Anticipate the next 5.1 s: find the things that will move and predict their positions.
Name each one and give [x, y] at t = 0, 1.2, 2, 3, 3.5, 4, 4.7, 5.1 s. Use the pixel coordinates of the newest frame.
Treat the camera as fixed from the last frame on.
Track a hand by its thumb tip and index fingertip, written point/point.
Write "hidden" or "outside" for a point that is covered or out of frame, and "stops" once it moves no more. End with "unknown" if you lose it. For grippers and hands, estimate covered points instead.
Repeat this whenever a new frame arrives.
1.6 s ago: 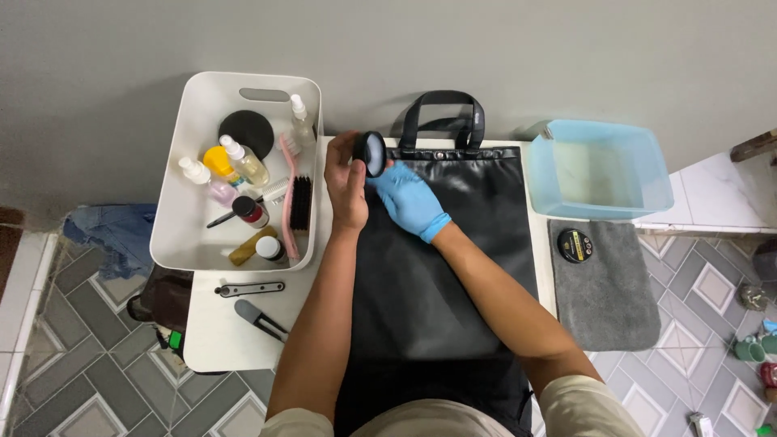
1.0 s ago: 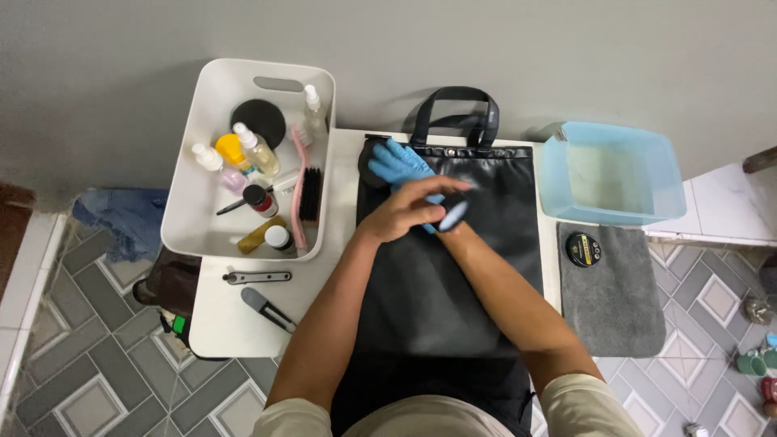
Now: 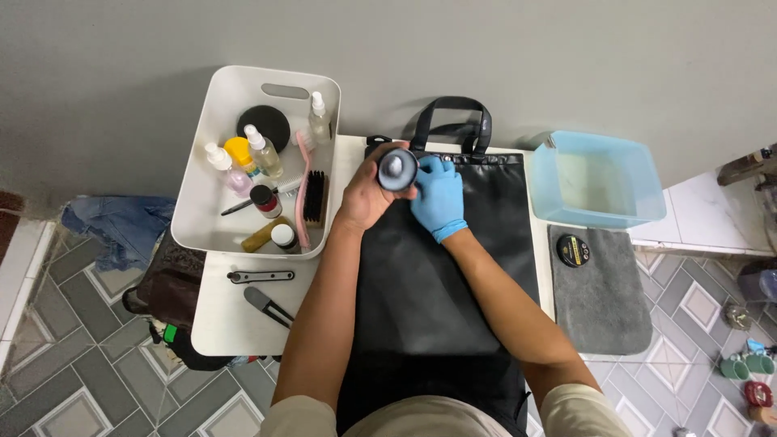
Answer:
small open black jar of leather balm: [397, 169] [381, 150] [401, 161] [412, 167] [419, 175] [419, 176] [409, 167] [409, 166]
round black applicator sponge: hidden [393, 164] [427, 199] [439, 205] [457, 191] [440, 198] [454, 191] [483, 213]
left hand: [371, 162]/[405, 143] [363, 148]/[375, 130] [393, 157]/[402, 138] [406, 163]/[415, 146] [418, 175]/[425, 156] [426, 185]/[431, 165] [410, 165]/[414, 147] [411, 163]/[413, 146]
right hand: [413, 187]/[410, 181] [386, 172]/[390, 153] [424, 217]/[423, 189] [432, 215]/[432, 198] [442, 191]/[449, 174] [431, 197]/[431, 183] [460, 183]/[460, 172] [468, 232]/[464, 209]

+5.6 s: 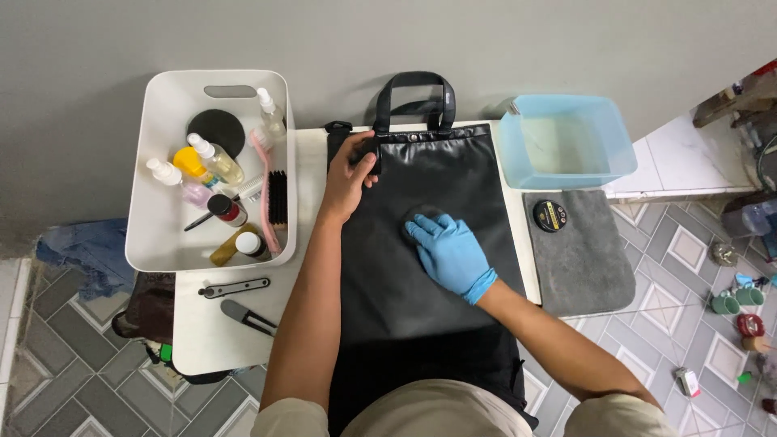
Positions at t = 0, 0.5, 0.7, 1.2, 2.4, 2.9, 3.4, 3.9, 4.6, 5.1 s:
round black applicator sponge: [424, 225] [418, 230] [475, 179] [478, 168] [476, 177] [446, 173] [424, 186] [395, 190] [438, 201] [393, 178]
left hand: [372, 154]/[372, 135] [371, 152]/[371, 134] [366, 150]/[369, 134] [368, 149]/[370, 131] [362, 148]/[367, 133] [363, 147]/[368, 131] [363, 148]/[367, 131] [362, 147]/[366, 131] [366, 150]/[371, 133] [379, 160]/[388, 140]
right hand: [419, 244]/[406, 226] [421, 249]/[401, 230] [480, 196]/[469, 173] [466, 178]/[465, 157] [454, 182]/[457, 169] [430, 187]/[428, 171] [409, 203]/[404, 189] [392, 211]/[382, 197] [436, 198]/[430, 186] [388, 194]/[390, 167]

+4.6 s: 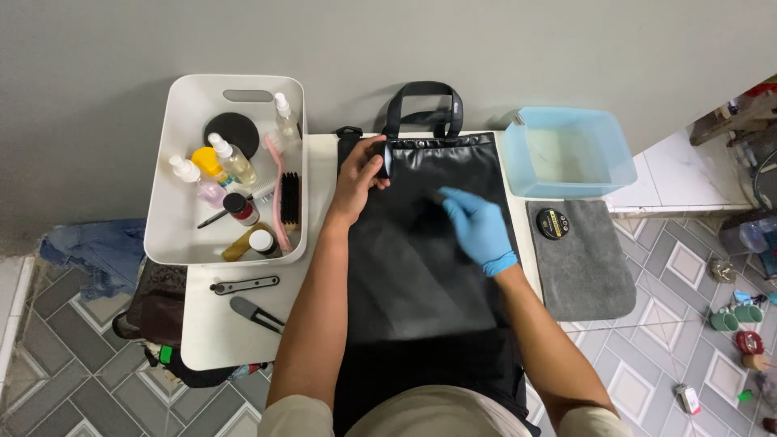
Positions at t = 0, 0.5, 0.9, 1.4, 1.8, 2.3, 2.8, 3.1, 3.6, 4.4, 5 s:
small open black jar of leather balm: [381, 160] [386, 164] [393, 167] [394, 167] [366, 150] [361, 148] [358, 148] [360, 149] [374, 259] [370, 279] [371, 278]
round black applicator sponge: [447, 206] [405, 182] [415, 182] [425, 195] [403, 221] [415, 205] [416, 185] [415, 177] [372, 210] [362, 179] [349, 217]
left hand: [379, 155]/[383, 139] [392, 164]/[401, 145] [401, 170]/[407, 149] [401, 174]/[405, 148] [359, 149]/[362, 129] [355, 146]/[355, 126] [348, 147]/[351, 128] [350, 149]/[353, 130] [366, 260]/[377, 239] [364, 279]/[379, 259] [365, 276]/[381, 253]
right hand: [445, 203]/[439, 192] [399, 198]/[402, 171] [409, 187]/[410, 173] [428, 179]/[426, 174] [394, 234]/[394, 219] [401, 213]/[401, 206] [407, 204]/[401, 188] [416, 194]/[410, 177] [382, 233]/[369, 225] [368, 195]/[353, 192] [363, 233]/[345, 230]

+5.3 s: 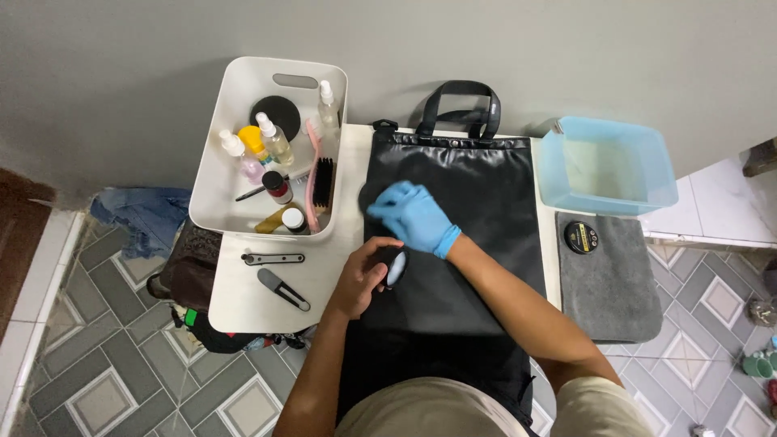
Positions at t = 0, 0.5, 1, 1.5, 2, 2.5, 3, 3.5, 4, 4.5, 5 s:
round black applicator sponge: [380, 203] [381, 182] [415, 174] [420, 217] [452, 184] [499, 187] [464, 229] [454, 233] [459, 233] [425, 249] [417, 263]
left hand: [385, 265]/[402, 247] [384, 265]/[400, 246] [387, 267]/[403, 248] [388, 266]/[403, 246] [389, 269]/[403, 249] [391, 268]/[406, 248] [389, 264]/[403, 247] [384, 266]/[399, 248] [388, 262]/[399, 237] [390, 264]/[393, 233] [404, 275]/[397, 236]
right hand: [384, 217]/[372, 215] [380, 194]/[379, 187] [408, 185]/[401, 180] [419, 236]/[408, 230] [441, 194]/[433, 184] [485, 202]/[480, 190] [460, 246]/[450, 236] [448, 256]/[448, 234] [453, 248]/[454, 234] [428, 262]/[416, 248] [420, 268]/[402, 253]

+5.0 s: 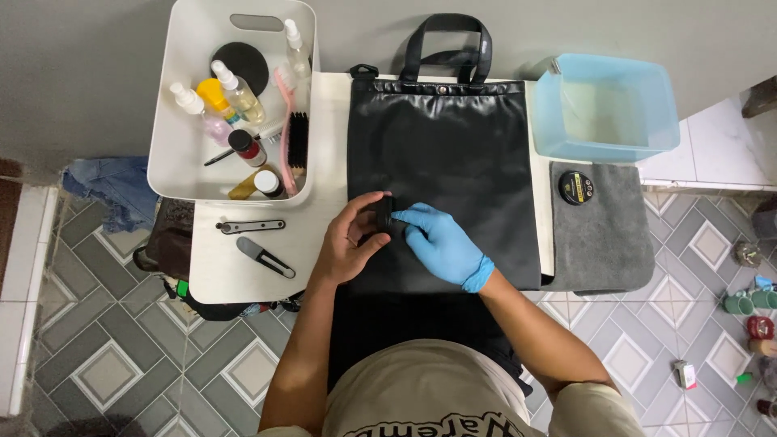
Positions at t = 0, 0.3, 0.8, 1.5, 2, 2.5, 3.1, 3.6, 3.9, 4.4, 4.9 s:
round black applicator sponge: [404, 222] [429, 236] [512, 208] [477, 213] [422, 227] [462, 201] [494, 182] [485, 180] [508, 153] [499, 155] [515, 212]
right hand: [407, 228]/[388, 213] [427, 220]/[413, 214] [499, 221]/[506, 195] [461, 225]/[456, 207] [414, 255]/[403, 241] [452, 218]/[442, 196] [482, 193]/[477, 172] [472, 196]/[466, 176] [502, 161]/[500, 141] [505, 171]/[500, 151] [512, 226]/[511, 213]

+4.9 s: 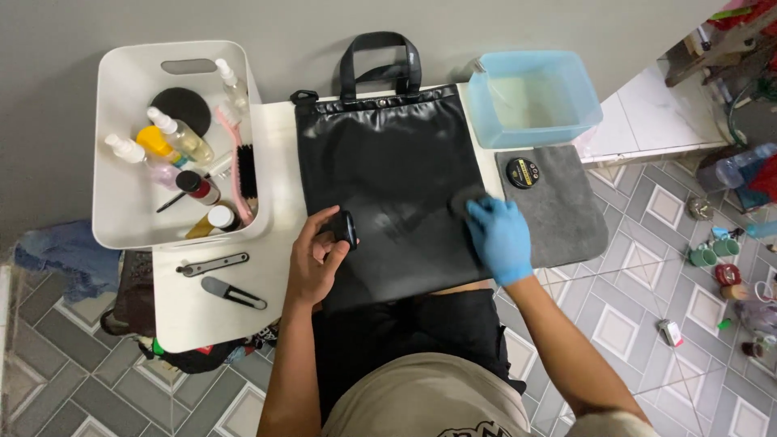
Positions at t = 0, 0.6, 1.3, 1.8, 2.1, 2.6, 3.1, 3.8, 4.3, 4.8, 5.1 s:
small open black jar of leather balm: [345, 229] [342, 228] [377, 238] [383, 236] [383, 234] [398, 243] [371, 229] [343, 215] [340, 217] stops
round black applicator sponge: [471, 206] [474, 249] [407, 238] [423, 234] [410, 240] [448, 245] [470, 239] [483, 243] [444, 245] [416, 251] [425, 235]
left hand: [346, 241]/[338, 209] [345, 239]/[336, 209] [378, 250]/[372, 211] [381, 250]/[381, 208] [383, 250]/[378, 210] [409, 263]/[394, 214] [473, 286]/[471, 259] [348, 222]/[326, 207] stops
right hand: [471, 219]/[468, 207] [475, 263]/[475, 252] [401, 261]/[419, 253] [420, 249]/[418, 229] [409, 245]/[400, 239] [442, 227]/[435, 212] [459, 260]/[457, 237] [483, 270]/[469, 249] [428, 259]/[417, 246] [421, 274]/[404, 266] [433, 256]/[418, 246]

